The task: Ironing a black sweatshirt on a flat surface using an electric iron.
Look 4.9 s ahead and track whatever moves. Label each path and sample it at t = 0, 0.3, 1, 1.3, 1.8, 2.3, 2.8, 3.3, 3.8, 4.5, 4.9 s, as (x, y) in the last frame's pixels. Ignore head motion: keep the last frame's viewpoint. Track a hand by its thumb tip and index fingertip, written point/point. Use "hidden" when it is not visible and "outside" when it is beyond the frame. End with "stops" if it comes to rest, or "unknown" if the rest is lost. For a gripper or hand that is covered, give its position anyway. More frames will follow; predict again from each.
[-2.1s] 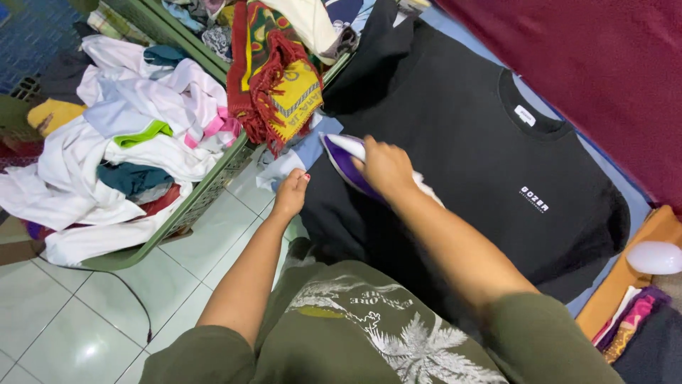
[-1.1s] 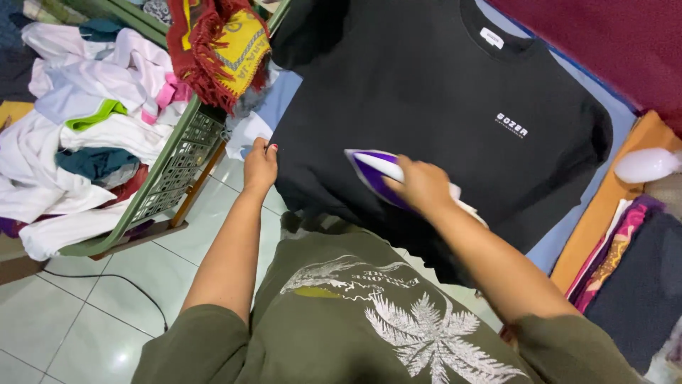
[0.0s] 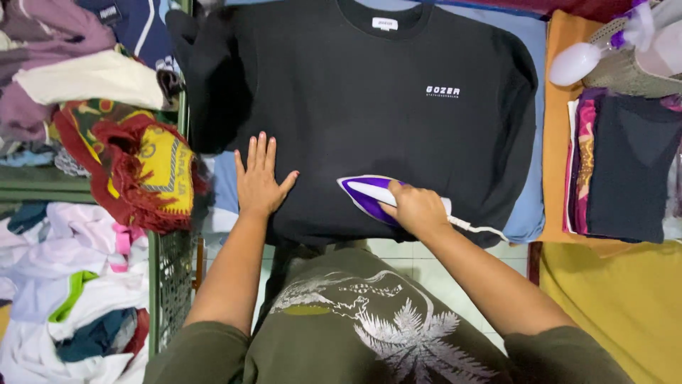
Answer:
purple and white electric iron: (382, 198) (428, 114) (397, 150) (428, 132) (411, 151) (411, 151) (411, 151) (413, 156) (433, 190) (440, 203) (484, 100)
black sweatshirt: (368, 128) (368, 128) (368, 128) (368, 128) (368, 128) (358, 139) (369, 138) (377, 142) stops
left hand: (297, 173)/(271, 138) (296, 173)/(271, 138) (285, 165)/(273, 137) (286, 167)/(272, 138) (291, 173)/(281, 144) (364, 190)/(352, 159) (366, 191)/(356, 159) (364, 194)/(356, 162) (369, 195)/(358, 163) (353, 166)/(347, 127) (351, 168)/(346, 130)
right hand: (385, 204)/(397, 186) (431, 101)/(452, 97) (402, 153)/(425, 145) (427, 118)/(448, 115) (474, 119)/(487, 121) (504, 198)/(530, 196) (494, 193)/(491, 170) (435, 138)/(442, 143) (431, 187)/(449, 173) (436, 199)/(458, 197) (486, 76)/(507, 83)

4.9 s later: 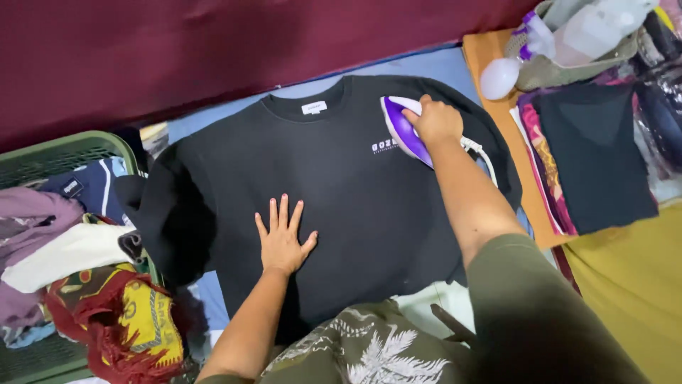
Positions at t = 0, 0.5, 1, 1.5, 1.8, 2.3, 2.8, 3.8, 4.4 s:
purple and white electric iron: (412, 130) (384, 210) (395, 102) (417, 203) (416, 100) (424, 208) (467, 189) (376, 295) (358, 301)
black sweatshirt: (339, 203) (339, 203) (339, 203) (339, 203) (339, 203) (339, 203) (339, 203) (345, 220) (348, 213)
left hand: (316, 235)/(300, 203) (316, 235)/(300, 203) (314, 235)/(299, 202) (315, 234)/(300, 202) (316, 235)/(300, 202) (316, 230)/(299, 198) (316, 236)/(298, 205) (238, 321)/(230, 327) (246, 324)/(239, 318)
right hand: (403, 113)/(424, 110) (379, 217)/(392, 198) (385, 85)/(406, 81) (414, 200)/(435, 195) (409, 78)/(430, 76) (416, 190)/(437, 189) (461, 167)/(483, 167) (365, 297)/(374, 275) (352, 304)/(357, 273)

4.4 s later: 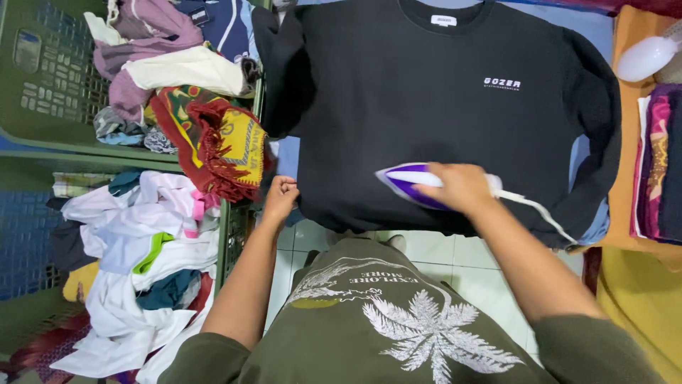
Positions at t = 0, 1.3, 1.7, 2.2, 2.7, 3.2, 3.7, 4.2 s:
purple and white electric iron: (424, 186) outside (673, 148) (676, 100) stops
black sweatshirt: (432, 126) (429, 139) (429, 139) (429, 139) (429, 127) (430, 156) (433, 155) (474, 129)
left hand: (298, 188)/(293, 181) (314, 142)/(296, 135) (347, 132)/(323, 106) (341, 43)/(343, 16) (326, 12)/outside (329, 127)/(330, 112) (324, 89)/(321, 70) (322, 12)/outside
right hand: (415, 190)/(428, 169) outside (674, 119)/outside (570, 48)/(587, 24) (555, 41)/(557, 23) (559, 122)/(552, 117) (566, 91)/(568, 77) outside/(674, 41)

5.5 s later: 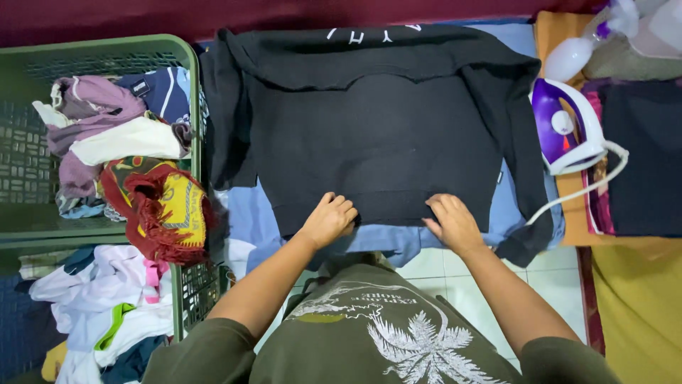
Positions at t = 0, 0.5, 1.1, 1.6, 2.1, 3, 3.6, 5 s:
purple and white electric iron: (565, 125) (565, 125) (588, 102) (565, 63) (464, 92) (403, 137) (353, 107) (265, 128)
black sweatshirt: (373, 126) (381, 122) (379, 111) (379, 111) (379, 111) (358, 124) (338, 129) (350, 127)
left hand: (353, 226)/(353, 215) (360, 217)/(360, 216) (472, 190)/(466, 148) (485, 201)/(489, 162) (476, 208)/(488, 185) (270, 176)/(251, 178) (253, 187)/(248, 190) (290, 205)/(278, 215)
right hand: (426, 222)/(429, 203) (475, 215)/(472, 199) (585, 104)/(600, 83) (553, 64)/(571, 60) (445, 91)/(456, 80) (398, 138)/(404, 120) (349, 96)/(365, 83) (267, 115)/(279, 100)

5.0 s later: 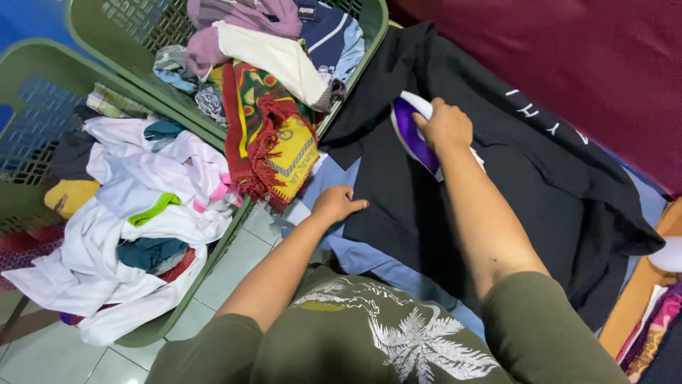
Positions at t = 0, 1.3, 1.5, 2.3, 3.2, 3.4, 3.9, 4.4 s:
purple and white electric iron: (419, 133) (385, 191) (384, 181) (443, 209) (444, 202) (515, 214) (472, 244) (533, 270)
black sweatshirt: (474, 181) (466, 168) (474, 166) (508, 202) stops
left hand: (364, 202)/(346, 200) (347, 206)/(339, 211) (351, 195)/(345, 190) (399, 179)/(407, 152) (391, 180)/(399, 152) (390, 182)/(397, 155) (389, 180)/(397, 151) (384, 184)/(391, 158)
right hand: (415, 118)/(434, 112) (390, 195)/(396, 172) (386, 184)/(397, 170) (446, 216)/(460, 212) (446, 206)/(461, 200) (521, 217)/(546, 217) (476, 253)/(488, 241) (543, 275)/(556, 268)

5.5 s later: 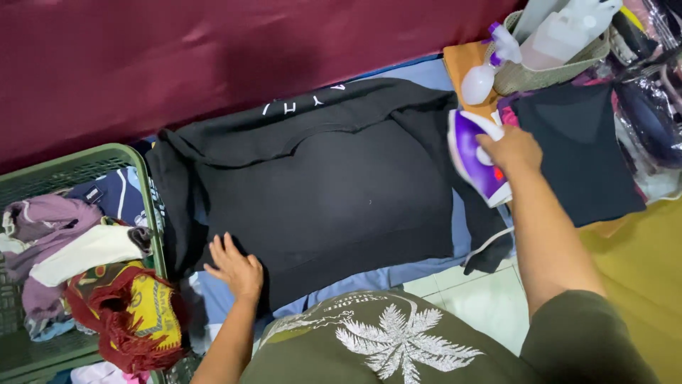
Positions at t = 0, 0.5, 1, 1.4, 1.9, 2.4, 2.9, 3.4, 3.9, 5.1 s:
purple and white electric iron: (481, 156) (483, 140) (494, 152) stops
black sweatshirt: (325, 192) (325, 192) (315, 186) (323, 201) (326, 214) (316, 221) (313, 220) (352, 164) (438, 88) outside
left hand: (248, 256)/(226, 235) (263, 166)/(241, 146) (267, 162)/(240, 146) (316, 155)/(313, 139) (309, 198)/(308, 203) (256, 150)/(266, 151) (246, 142)/(256, 143) (206, 129)/(215, 123) (162, 71)/(158, 51) outside
right hand: (477, 140)/(497, 137) (470, 123)/(493, 109) (386, 107)/(387, 99) (329, 196)/(336, 179) (423, 155)/(419, 137) (400, 249)/(409, 261) (380, 230)/(381, 236) (482, 84)/(486, 77) unknown

